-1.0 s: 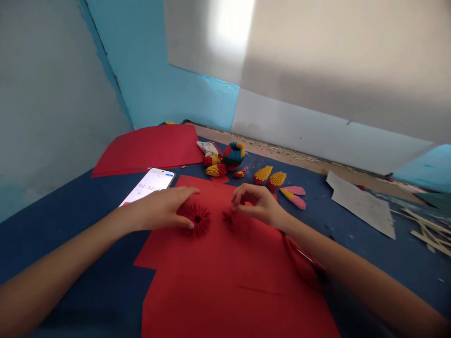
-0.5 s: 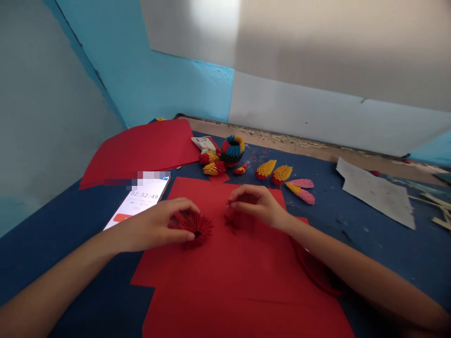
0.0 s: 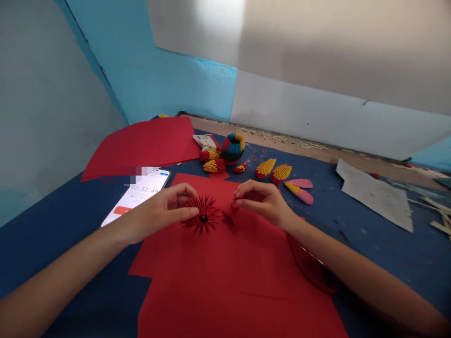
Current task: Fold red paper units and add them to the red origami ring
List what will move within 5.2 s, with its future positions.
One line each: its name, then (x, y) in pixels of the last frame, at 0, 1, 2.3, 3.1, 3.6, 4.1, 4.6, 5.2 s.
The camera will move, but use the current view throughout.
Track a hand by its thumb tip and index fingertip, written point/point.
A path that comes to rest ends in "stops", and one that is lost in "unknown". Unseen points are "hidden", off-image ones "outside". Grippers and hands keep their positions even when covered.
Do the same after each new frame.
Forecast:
red origami ring: (203, 215) (210, 224) (204, 223) (205, 222) (204, 222) (210, 215) stops
small folded red paper unit: (234, 204) (233, 213) (223, 219) (222, 218) (221, 219) (228, 212) (225, 212) hidden
left hand: (201, 209)/(196, 204) (217, 217)/(221, 211) (213, 225)/(214, 216) (212, 225)/(215, 218) (215, 226)/(217, 212) (215, 215)/(213, 199) (215, 215)/(211, 197) (217, 216)/(212, 202)
right hand: (237, 204)/(238, 200) (235, 214)/(238, 209) (229, 222)/(227, 216) (226, 223)/(225, 218) (222, 220)/(223, 218) (227, 212)/(231, 211) (224, 214)/(232, 208) (223, 215)/(227, 197)

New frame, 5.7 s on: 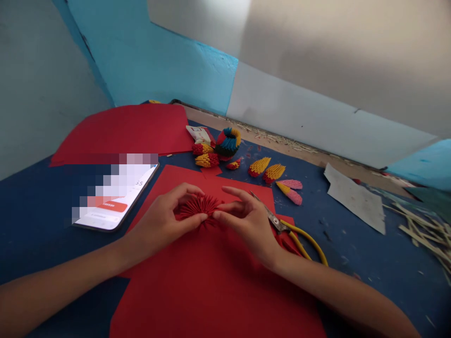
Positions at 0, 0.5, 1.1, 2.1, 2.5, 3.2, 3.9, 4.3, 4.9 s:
red origami ring: (199, 209) (193, 203) (197, 216) (199, 223) (198, 223) (198, 226) (197, 226) (198, 229) (202, 236)
small folded red paper unit: hidden hidden hidden hidden hidden hidden (222, 208) (224, 212) (220, 217)
left hand: (207, 211)/(203, 198) (204, 203)/(200, 189) (207, 219)/(207, 207) (208, 234)/(215, 216) (211, 231)/(217, 215) (208, 231)/(213, 214) (208, 229)/(213, 213) (212, 234)/(218, 214) (215, 243)/(221, 213)
right hand: (212, 213)/(219, 189) (235, 206)/(224, 204) (230, 202)/(227, 201) (212, 226)/(220, 214) (210, 229)/(217, 216) (224, 219)/(215, 218) (224, 206)/(224, 205) (222, 209)/(226, 210) (221, 219)/(222, 221)

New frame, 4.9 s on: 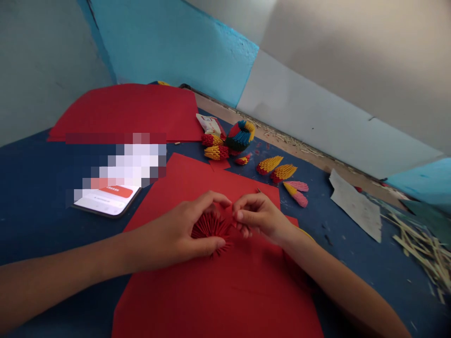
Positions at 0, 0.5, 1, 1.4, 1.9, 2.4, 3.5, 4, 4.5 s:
red origami ring: (212, 231) (212, 232) (210, 227) (208, 220) (208, 218) (208, 217) (205, 209) stops
small folded red paper unit: (232, 213) (230, 214) (227, 218) (224, 217) (223, 212) (221, 212) (230, 207) (226, 212) (227, 211)
left hand: (226, 239)/(233, 208) (226, 240)/(234, 211) (222, 237)/(228, 210) (220, 228)/(225, 206) (220, 222)/(220, 197) (220, 220)/(219, 196) (218, 214)/(218, 200) (217, 217)/(217, 209) (214, 218)/(216, 209)
right hand: (234, 215)/(233, 217) (231, 216)/(232, 219) (225, 222)/(230, 223) (223, 219)/(225, 212) (221, 215)/(227, 207) (220, 216)/(226, 204) (235, 210)/(232, 207) (232, 215)/(227, 210) (232, 213)/(227, 209)

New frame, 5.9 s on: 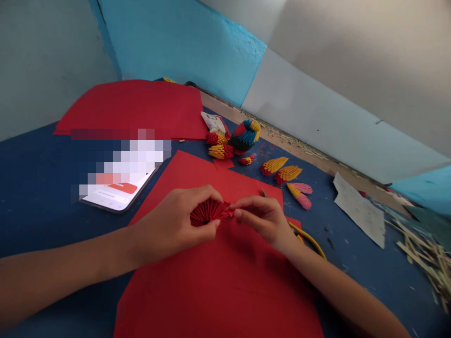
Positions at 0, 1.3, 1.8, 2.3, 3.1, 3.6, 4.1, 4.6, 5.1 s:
left hand: (217, 219)/(221, 213) (216, 221)/(223, 217) (217, 221)/(223, 217) (216, 222)/(222, 218) (216, 222)/(222, 217) (214, 222)/(224, 219) (221, 217)/(227, 211) (217, 220)/(227, 206) (216, 220)/(225, 200)

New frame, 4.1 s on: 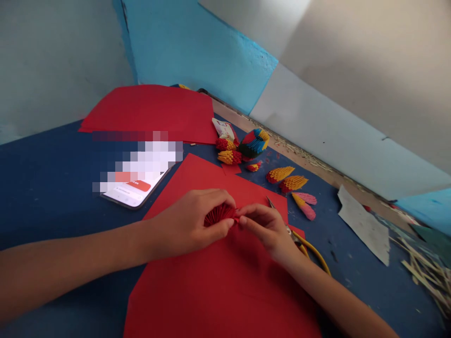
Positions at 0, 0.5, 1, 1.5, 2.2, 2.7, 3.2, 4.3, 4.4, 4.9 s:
small folded red paper unit: (237, 217) (236, 218) (234, 217) (232, 216) (237, 212) (241, 208) hidden hidden hidden hidden
left hand: (230, 220)/(235, 215) (226, 222)/(235, 210) (224, 223)/(234, 204) (224, 223)/(233, 203) (232, 210)/(227, 195) (229, 210)/(230, 194) (229, 213)/(231, 198) (218, 216)/(226, 205) (218, 216)/(226, 207) (223, 217)/(230, 208)
right hand: (238, 219)/(236, 216) (237, 221)/(236, 218) (235, 221)/(233, 220) (232, 222)/(230, 221) (239, 214)/(238, 214) (243, 212)/(243, 210) (240, 214)/(242, 212) (231, 219)/(238, 209) (230, 219)/(238, 207) (235, 216)/(241, 202)

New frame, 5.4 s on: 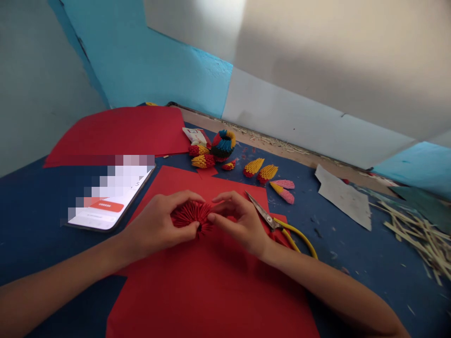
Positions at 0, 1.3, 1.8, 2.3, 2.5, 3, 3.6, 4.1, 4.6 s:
red origami ring: (193, 216) (197, 215) (194, 216) (211, 202) (208, 204) (203, 210) (195, 210) (198, 214) (198, 214)
left hand: (198, 222)/(206, 207) (205, 224)/(211, 207) (204, 224)/(208, 213) (194, 185)/(204, 191) (194, 183)/(207, 196) (203, 210)/(205, 204) (203, 218)/(206, 205) (202, 218)/(210, 206) (201, 219)/(210, 207)
right hand: (208, 217)/(213, 204) (206, 215)/(205, 212) (203, 221)/(204, 218) (220, 194)/(219, 197) (218, 196)/(218, 199) (212, 205)/(210, 202) (209, 211)/(207, 212) (208, 213)/(206, 213) (207, 214)/(205, 214)

